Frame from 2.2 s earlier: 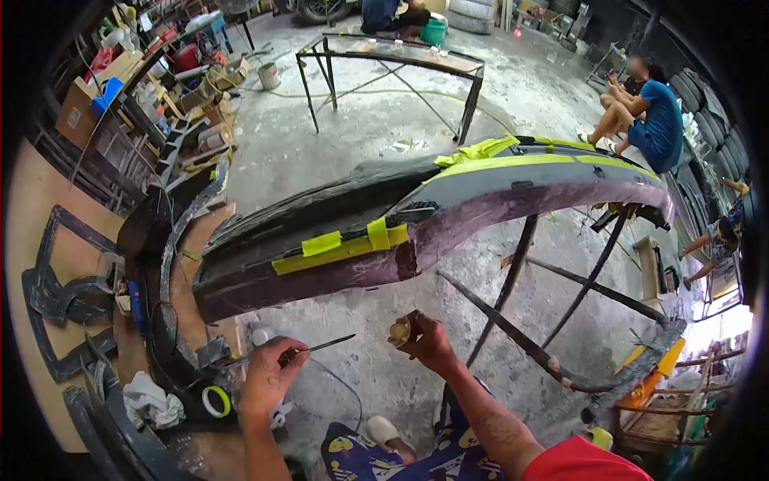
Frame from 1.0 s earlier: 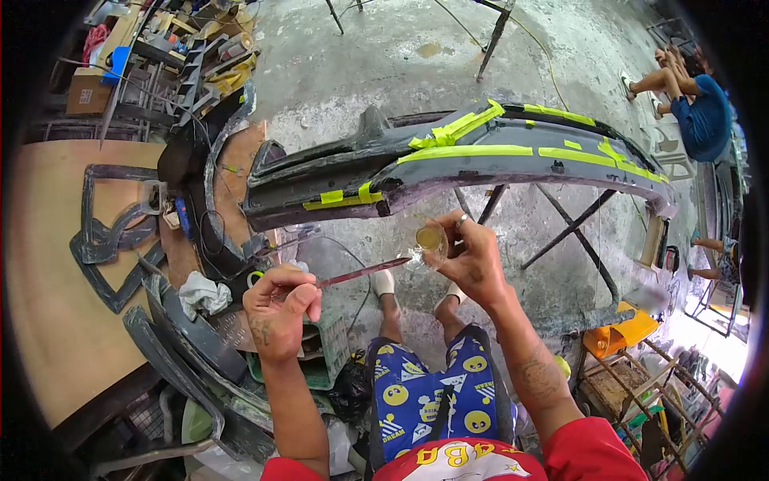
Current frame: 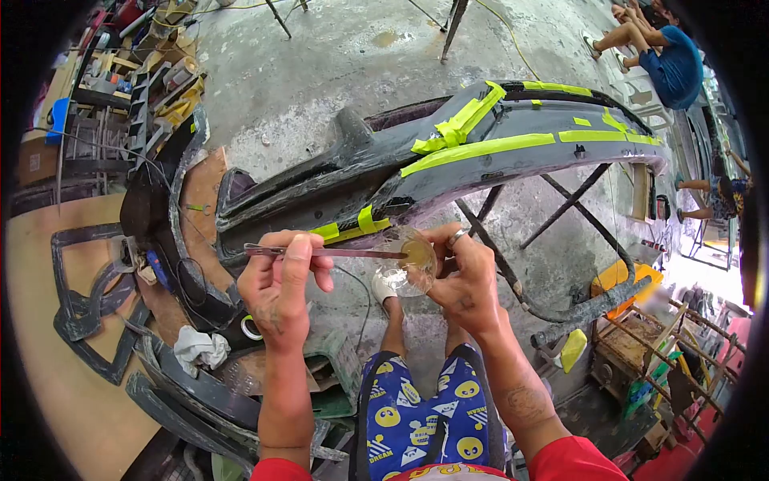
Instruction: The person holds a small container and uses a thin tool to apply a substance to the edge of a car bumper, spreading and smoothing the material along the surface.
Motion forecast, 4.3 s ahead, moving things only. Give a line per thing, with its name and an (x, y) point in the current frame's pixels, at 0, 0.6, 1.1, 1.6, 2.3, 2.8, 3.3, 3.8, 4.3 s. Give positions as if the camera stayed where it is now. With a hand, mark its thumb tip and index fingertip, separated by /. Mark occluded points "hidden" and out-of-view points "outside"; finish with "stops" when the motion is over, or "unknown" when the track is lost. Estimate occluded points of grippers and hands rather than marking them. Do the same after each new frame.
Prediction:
thin flat metal tool: (327, 253) (299, 232) (327, 237) (329, 235) (324, 231) (315, 235) (310, 233) (297, 229) (474, 258)
small clear plastic cup of amber liquid: (410, 261) (440, 247) (449, 258) (449, 258) (444, 257) (439, 256) (439, 254) (437, 255) (495, 270)
left hand: (298, 238)/(310, 235) (273, 224)/(287, 219) (312, 239)/(317, 228) (317, 235)/(321, 224) (310, 230)/(317, 221) (299, 234)/(305, 225) (295, 230)/(304, 220) (277, 226)/(288, 217) (466, 254)/(465, 248)
right hand: (409, 265)/(419, 235) (432, 257)/(445, 231) (441, 268)/(453, 241) (441, 269)/(455, 242) (438, 267)/(449, 240) (431, 266)/(443, 240) (430, 265)/(443, 238) (430, 265)/(444, 236) (497, 275)/(514, 244)

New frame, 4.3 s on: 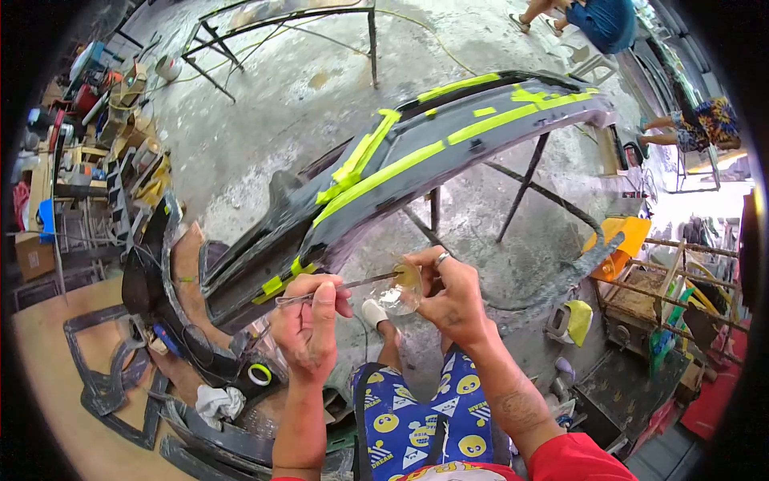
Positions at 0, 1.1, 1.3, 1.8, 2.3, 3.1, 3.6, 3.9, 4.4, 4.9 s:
thin flat metal tool: (341, 286) (395, 236) (378, 248) (364, 232) (370, 224) (371, 229) (375, 229) (386, 233) (387, 233) (400, 232)
small clear plastic cup of amber liquid: (398, 285) (461, 213) (458, 213) (480, 215) (487, 219) (490, 221) (488, 224) (491, 221) (494, 220) (500, 217)
left hand: (328, 286)/(337, 280) (363, 241)/(374, 235) (346, 253)/(358, 248) (334, 247)/(342, 240) (347, 232)/(351, 226) (354, 237)/(354, 231) (354, 244)/(357, 234) (365, 258)/(370, 242) (374, 261)/(374, 245) (393, 260)/(392, 245)
right hand: (402, 289)/(410, 258) (457, 224)/(458, 198) (453, 226)/(455, 202) (479, 229)/(475, 206) (490, 233)/(483, 209) (489, 233)/(485, 211) (487, 236)/(482, 213) (491, 232)/(485, 210) (492, 234)/(487, 211) (499, 229)/(496, 207)

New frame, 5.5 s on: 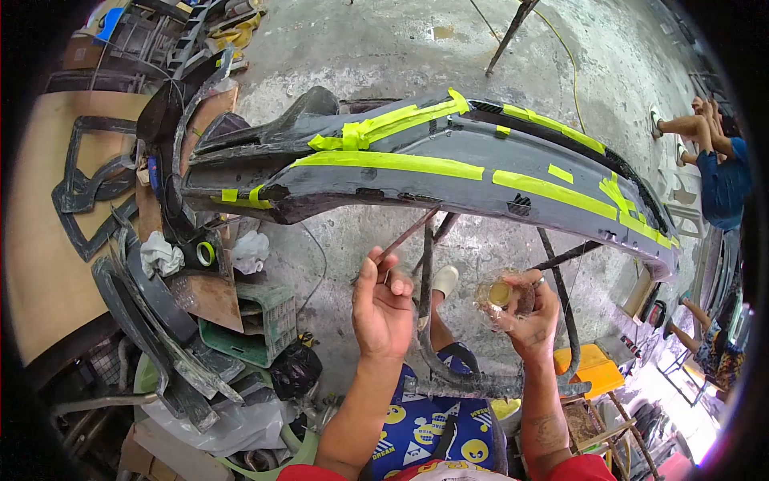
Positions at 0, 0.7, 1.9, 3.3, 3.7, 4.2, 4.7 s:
thin flat metal tool: (398, 242) (340, 286) (278, 299) (317, 230) (316, 236) (319, 269) (296, 292)
small clear plastic cup of amber liquid: (499, 296) (471, 314) (377, 331) (405, 319) (408, 322) (403, 288) (374, 278)
left hand: (363, 264)/(375, 246) (321, 303)/(315, 291) (278, 314)/(287, 306) (315, 260)/(333, 253) (315, 260)/(333, 254) (311, 287)/(325, 274) (278, 300)/(276, 292)
right hand: (489, 306)/(505, 283) (461, 328)/(475, 298) (366, 340)/(379, 313) (393, 327)/(413, 300) (397, 328)/(415, 305) (390, 303)/(410, 275) (369, 282)/(378, 262)

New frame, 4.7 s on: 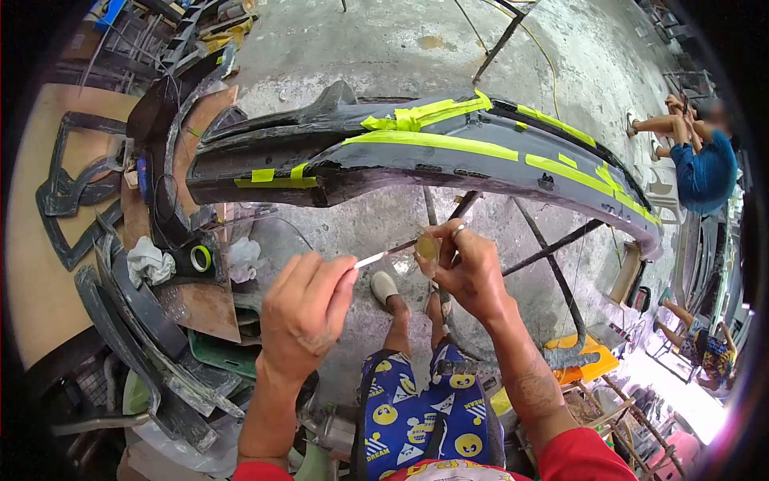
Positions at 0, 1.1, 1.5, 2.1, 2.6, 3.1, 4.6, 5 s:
thin flat metal tool: (369, 260) (339, 253) (366, 213) (383, 198) (392, 210) (414, 211) (376, 211) (376, 208)
small clear plastic cup of amber liquid: (429, 250) (437, 243) (466, 264) (478, 279) (479, 282) (479, 281) (477, 286) (473, 288)
left hand: (347, 270)/(346, 261) (327, 266)/(319, 259) (357, 226)/(350, 219) (379, 216)/(387, 213) (385, 227)/(392, 225) (405, 228)/(411, 225) (373, 232)/(377, 227) (372, 232)/(376, 229)
right hand: (423, 255)/(433, 234) (423, 253)/(439, 225) (451, 275)/(467, 250) (469, 289)/(482, 267) (468, 291)/(483, 269) (470, 291)/(482, 269) (467, 295)/(479, 270) (464, 297)/(476, 271)

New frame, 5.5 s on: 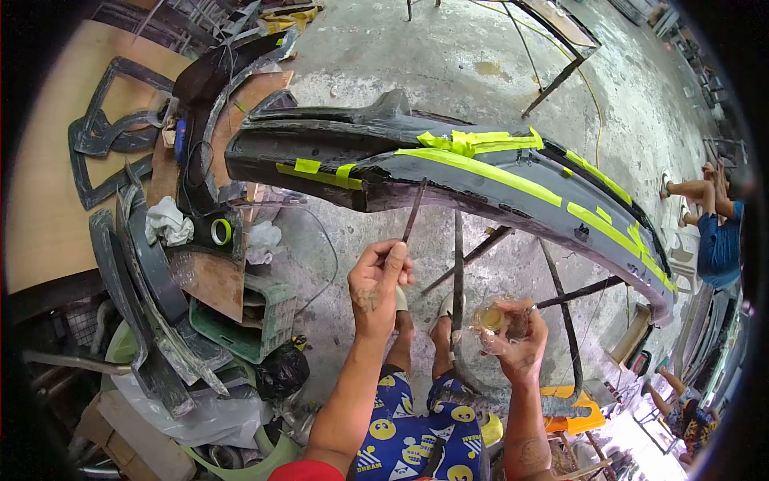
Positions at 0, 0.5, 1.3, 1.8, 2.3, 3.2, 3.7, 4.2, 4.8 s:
thin flat metal tool: (410, 224) (419, 226) (467, 285) (511, 296) (501, 286) (462, 224) (462, 220) (453, 225) (445, 230)
small clear plastic cup of amber liquid: (491, 321) (490, 322) (514, 293) (524, 289) (543, 273) (549, 279) (548, 283) (545, 285) (542, 288)
left hand: (400, 246)/(404, 244) (409, 250)/(417, 248) (439, 297)/(441, 284) (493, 303)/(503, 290) (477, 300)/(477, 286) (439, 240)/(438, 229) (438, 232)/(442, 220) unknown
right hand: (479, 327)/(498, 306) (477, 328)/(495, 305) (506, 304)/(520, 283) (524, 295)/(541, 274) (536, 286)/(547, 262) (542, 290)/(553, 264) (542, 294)/(552, 267) (538, 296)/(548, 270) (535, 299)/(544, 270)

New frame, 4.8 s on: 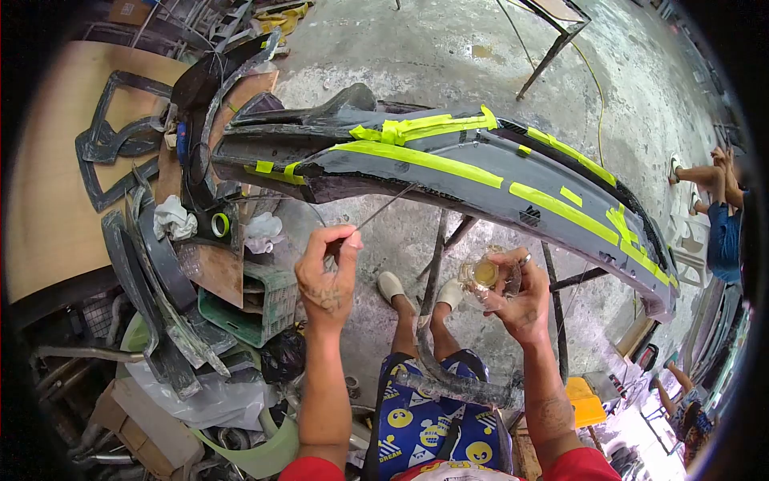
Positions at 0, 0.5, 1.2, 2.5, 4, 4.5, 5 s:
thin flat metal tool: (370, 218) (393, 227) (422, 235) (407, 227) (469, 298) (453, 322) (466, 300)
small clear plastic cup of amber liquid: (484, 275) (489, 291) (491, 309) (495, 311) (501, 296) (502, 309) (523, 287)
left hand: (356, 235)/(350, 229) (383, 242)/(380, 238) (418, 247)/(415, 239) (402, 250)/(398, 244) (444, 303)/(443, 293) (434, 326)/(432, 317) (450, 308)/(445, 298)
right hand: (476, 287)/(488, 257) (479, 302)/(494, 276) (481, 319)/(495, 294) (486, 327)/(499, 298) (502, 301)/(517, 279) (495, 319)/(511, 295) (513, 297)/(529, 272)

